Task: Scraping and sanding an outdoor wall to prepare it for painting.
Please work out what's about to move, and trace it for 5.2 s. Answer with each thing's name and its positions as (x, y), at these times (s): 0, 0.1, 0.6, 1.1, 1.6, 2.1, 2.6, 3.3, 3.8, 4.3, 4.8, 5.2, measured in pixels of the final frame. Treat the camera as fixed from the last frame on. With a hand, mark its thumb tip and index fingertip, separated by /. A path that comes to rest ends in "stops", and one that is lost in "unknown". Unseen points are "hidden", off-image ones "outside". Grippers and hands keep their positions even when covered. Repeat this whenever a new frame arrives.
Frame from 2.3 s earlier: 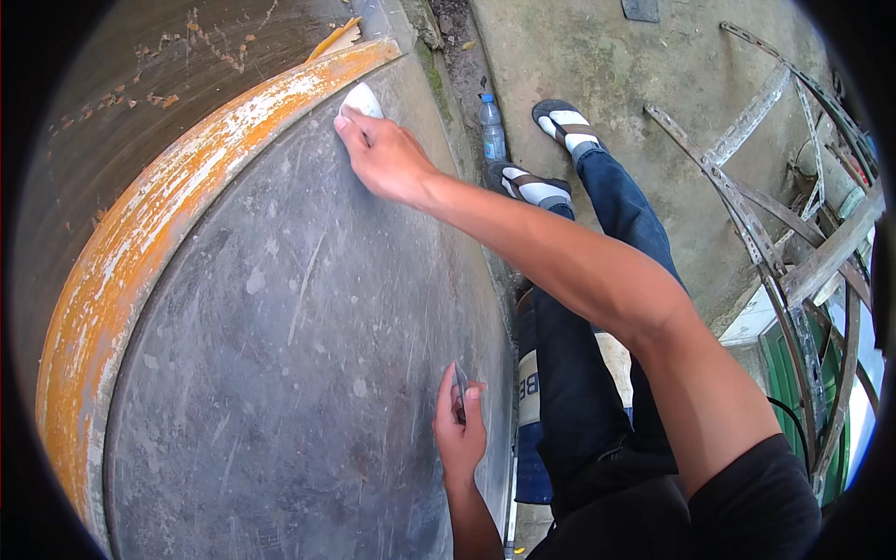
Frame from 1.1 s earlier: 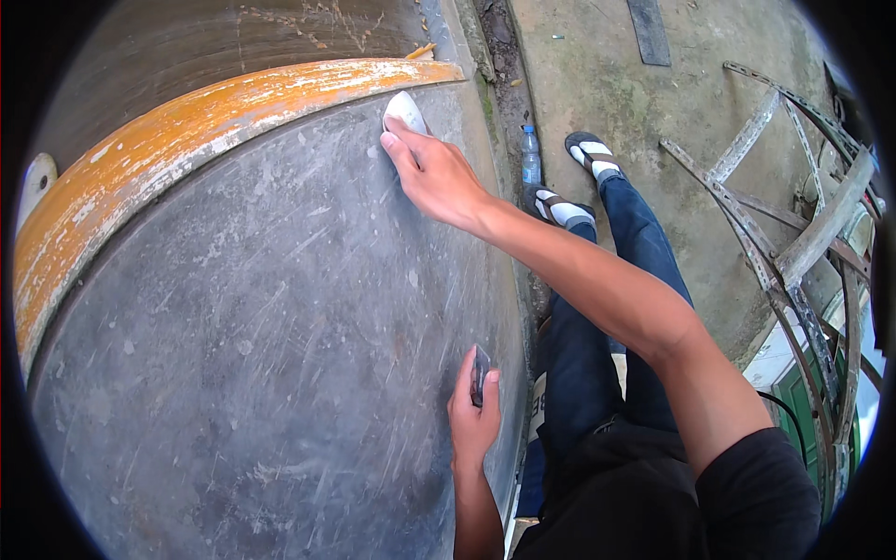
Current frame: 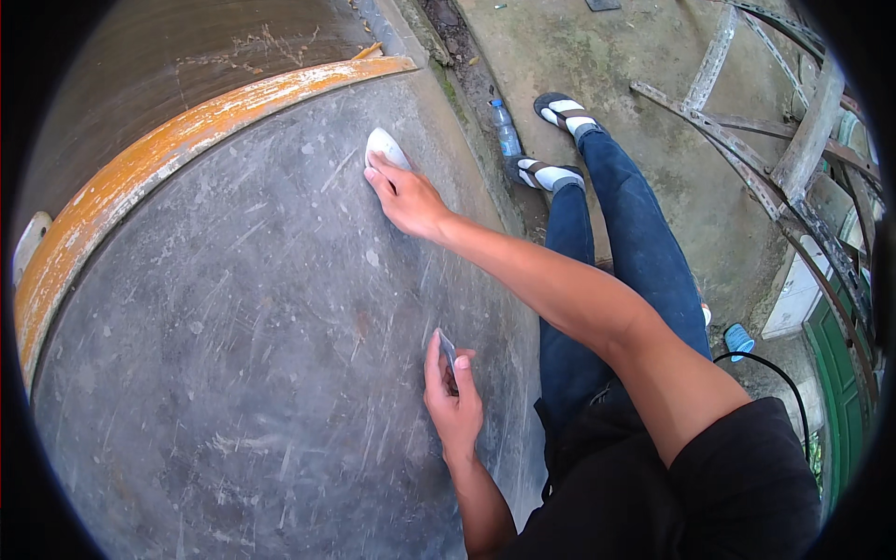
folded reddish sandpaper: (385, 148) (396, 206) (436, 236) (417, 177) (425, 187) (443, 248) (451, 233) (443, 161) (446, 209) (569, 161) (553, 411) (570, 442)
putty knife with wooden handle: (447, 354) (443, 360) (442, 365) (455, 369) (447, 372) (444, 369) (445, 336) (446, 299) (457, 320) (507, 371) (588, 428) (597, 432)
left hand: (461, 360)/(438, 334) (457, 365)/(433, 340) (452, 365)/(425, 342) (468, 373)/(446, 349) (459, 373)/(437, 350) (454, 372)/(433, 350) (458, 340)/(435, 320) (458, 307)/(436, 284) (468, 319)/(445, 299) (517, 365)/(502, 348) (538, 424)/(553, 408) (567, 431)/(568, 427)
right hand: (371, 173)/(371, 154) (388, 230)/(385, 208) (424, 254)/(424, 240) (406, 189)/(404, 183) (413, 204)/(416, 197) (437, 267)/(435, 254) (445, 245)/(443, 238) (433, 174)/(434, 171) (440, 191)/(441, 207) (561, 139)/(563, 148) (574, 433)/(555, 419) (604, 478)/(575, 471)

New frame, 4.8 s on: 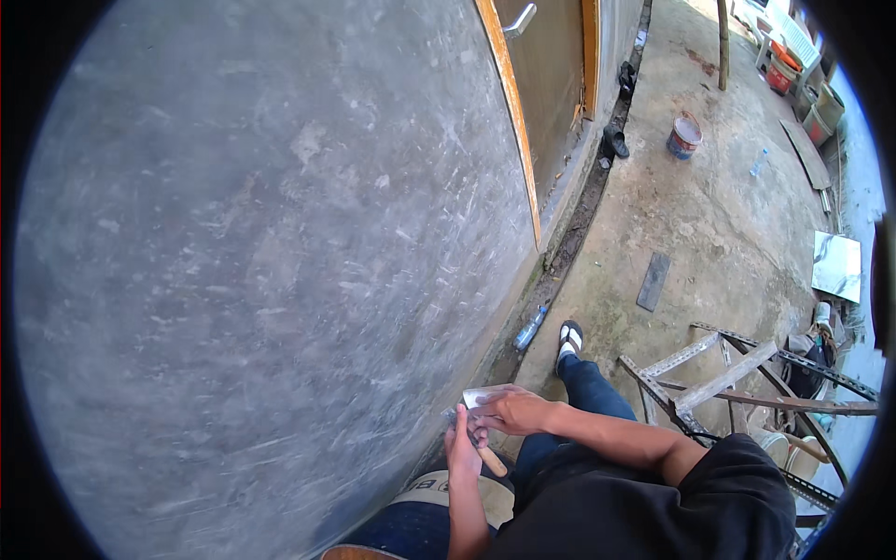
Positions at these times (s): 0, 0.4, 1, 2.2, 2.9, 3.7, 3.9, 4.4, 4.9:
folded reddish sandpaper: (483, 399) (475, 427) (405, 422) (371, 480) (291, 454) (309, 384) (312, 380) (314, 381) (325, 390)
putty knife with wooden handle: (479, 447) (472, 469) (438, 457) hidden hidden hidden hidden hidden hidden
left hand: (459, 408)/(472, 413) (462, 441)/(460, 443) (398, 451)/(404, 447) (353, 495)/(348, 485) (274, 472)/(259, 451) (294, 385)/(291, 374) (292, 381)/(289, 373) (296, 383)/(293, 373) (311, 388)/(310, 377)
right hand: (481, 426)/(472, 413) (478, 472)/(460, 453) (460, 471)/(444, 409) unknown

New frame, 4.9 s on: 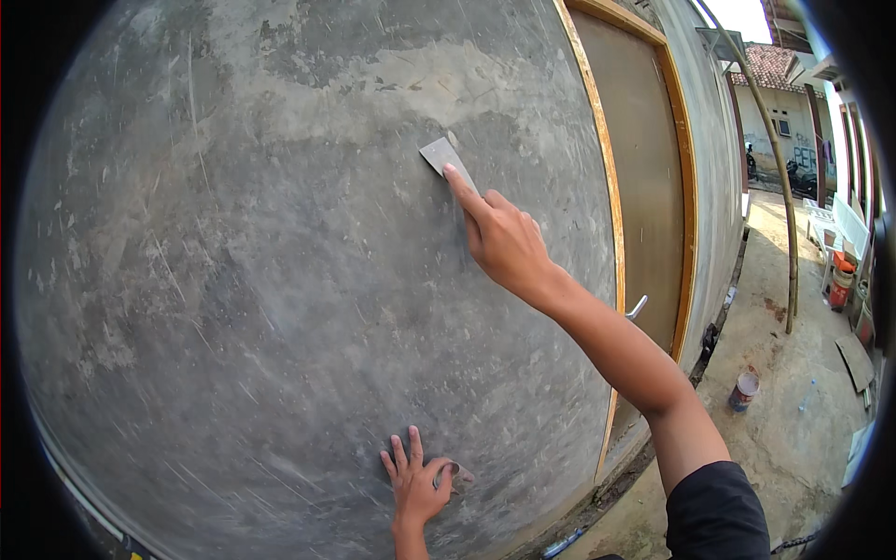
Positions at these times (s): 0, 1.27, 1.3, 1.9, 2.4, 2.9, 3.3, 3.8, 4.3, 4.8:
folded reddish sandpaper: (456, 475) (466, 485) (468, 484) (474, 498) (469, 503) (464, 532) (465, 520) (510, 462) (513, 443) (515, 430)
putty knife with wooden handle: (452, 169) (463, 174) (466, 171) (462, 181) (462, 156) (566, 228) (586, 216) (587, 169) (586, 170) (585, 180)
left hand: (450, 468)/(450, 464) (461, 480)/(459, 476) (462, 479)/(460, 475) (457, 489)/(455, 482) (454, 505)/(448, 497) (446, 534)/(445, 524) (455, 513)/(456, 500) (496, 451)/(502, 444) (497, 431)/(500, 425) (505, 419)/(506, 414)
right hand: (471, 212)/(450, 167) (479, 210)/(467, 168) (481, 212)/(469, 170) (485, 227)/(465, 177) (483, 209)/(465, 160) (566, 263)/(568, 228) (589, 244)/(588, 217) (594, 205)/(588, 172) (596, 203)/(589, 169) (600, 217)/(585, 180)

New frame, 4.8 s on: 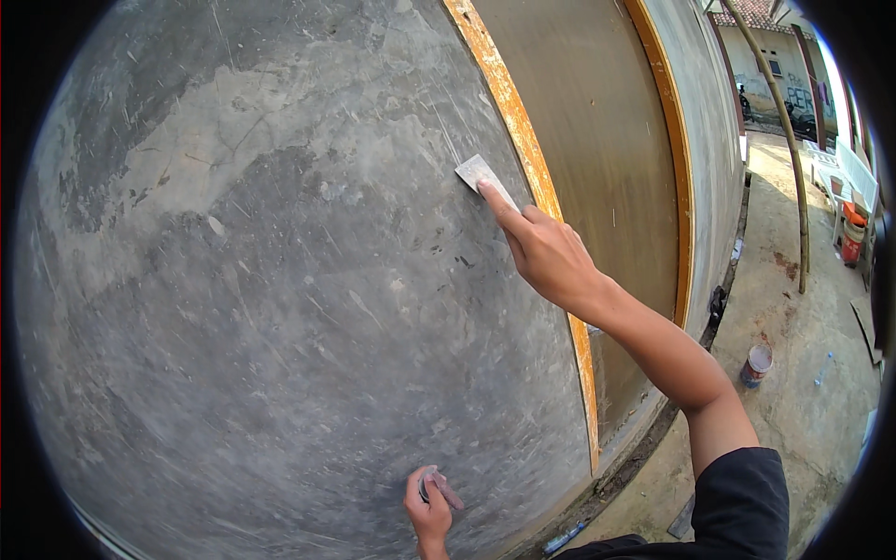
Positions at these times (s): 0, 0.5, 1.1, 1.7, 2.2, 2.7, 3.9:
folded reddish sandpaper: (442, 487) (438, 482) (432, 357) (425, 313) (426, 315) (421, 316) (405, 292)
putty knife with wooden handle: (484, 182) (470, 160) (456, 133) (461, 149) (440, 125) (441, 148) (413, 147)
left hand: (429, 477)/(432, 469) (419, 478)/(423, 470) (396, 344)/(418, 325) (383, 299)/(404, 279) (386, 298)/(409, 272) (381, 299)/(397, 292) (362, 293)/(370, 274)
right hand: (517, 232)/(482, 183) (491, 210)/(469, 160) (476, 184)/(461, 132) (476, 199)/(459, 149) (482, 180)/(447, 123) (475, 202)/(441, 144) (454, 200)/(420, 147)

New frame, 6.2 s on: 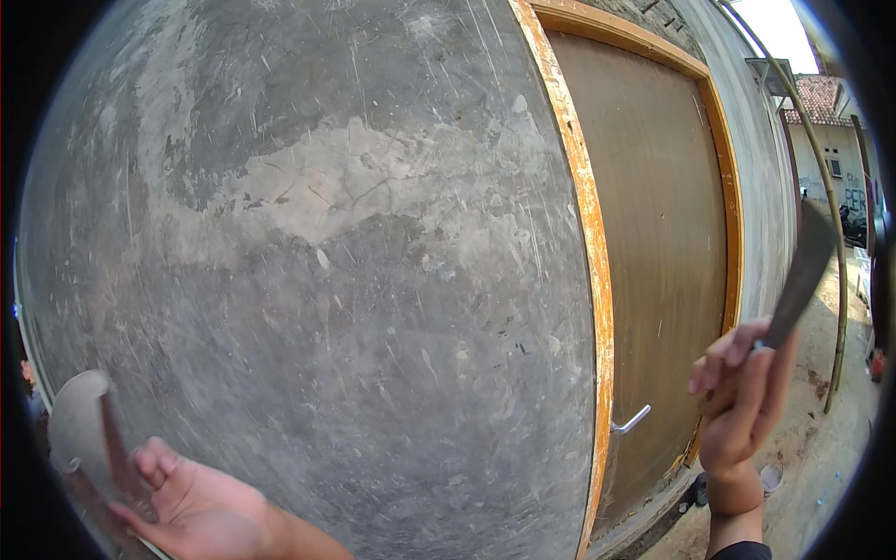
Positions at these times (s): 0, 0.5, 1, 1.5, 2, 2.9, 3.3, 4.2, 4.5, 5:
folded reddish sandpaper: (92, 445) (495, 319) (499, 329) (501, 330) (497, 329) (499, 334) (498, 334) (463, 323) (469, 326) (468, 328)
putty knife with wooden handle: (792, 294) (556, 247) (565, 262) (582, 232) (586, 247) (569, 291) (560, 298) (515, 234) (506, 215) (505, 230)
left hand: (157, 460)/(134, 416) (469, 296)/(493, 278) (478, 305)/(498, 288) (477, 306)/(502, 286) (475, 307)/(499, 291) (474, 306)/(488, 300) (473, 308)/(494, 297) (437, 295)/(465, 272) (444, 295)/(463, 283) (451, 293)/(455, 287)
right hand: (748, 365)/(751, 306) (572, 298)/(561, 255) (582, 304)/(568, 260) (591, 281)/(587, 241) (589, 283)/(590, 246) (570, 327)/(569, 286) (567, 338)/(563, 294) (541, 282)/(518, 242) (527, 264)/(508, 229) (523, 270)/(508, 238)

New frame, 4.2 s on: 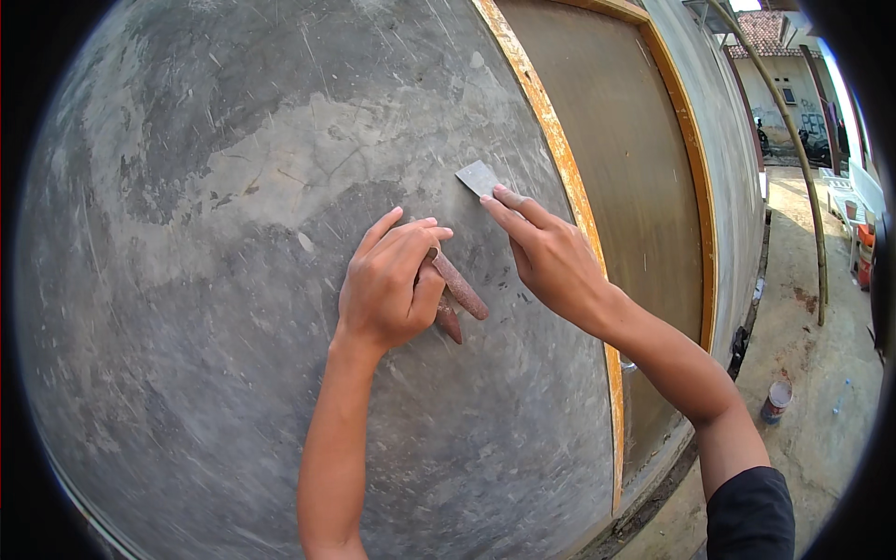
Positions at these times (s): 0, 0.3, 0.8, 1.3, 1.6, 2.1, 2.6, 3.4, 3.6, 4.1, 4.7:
folded reddish sandpaper: (455, 288) (462, 291) (462, 292) (460, 291) (459, 295) (457, 294) (451, 387) (463, 533) (465, 544) (484, 542) (494, 554)
putty knife with wooden handle: (487, 188) (475, 169) (478, 184) (476, 177) (477, 175) (479, 182) (477, 182) (521, 227) (554, 262) (546, 228) (575, 292)
left hand: (422, 264)/(445, 235) (429, 263)/(445, 247) (436, 259)/(438, 252) (437, 258)/(435, 255) (436, 257)/(434, 257) (432, 259)/(437, 248) (424, 366)/(433, 358) (436, 531)/(442, 523) (436, 538)/(444, 535) (457, 538)/(464, 532) (470, 549)/(474, 544)
right hand: (522, 233)/(492, 195) (506, 216)/(480, 184) (504, 222)/(482, 192) (505, 216)/(481, 188) (507, 214)/(485, 188) (509, 220)/(486, 193) (510, 223)/(481, 194) (546, 276)/(526, 245) (568, 304)/(552, 273) (566, 278)/(548, 248) (587, 323)/(574, 296)

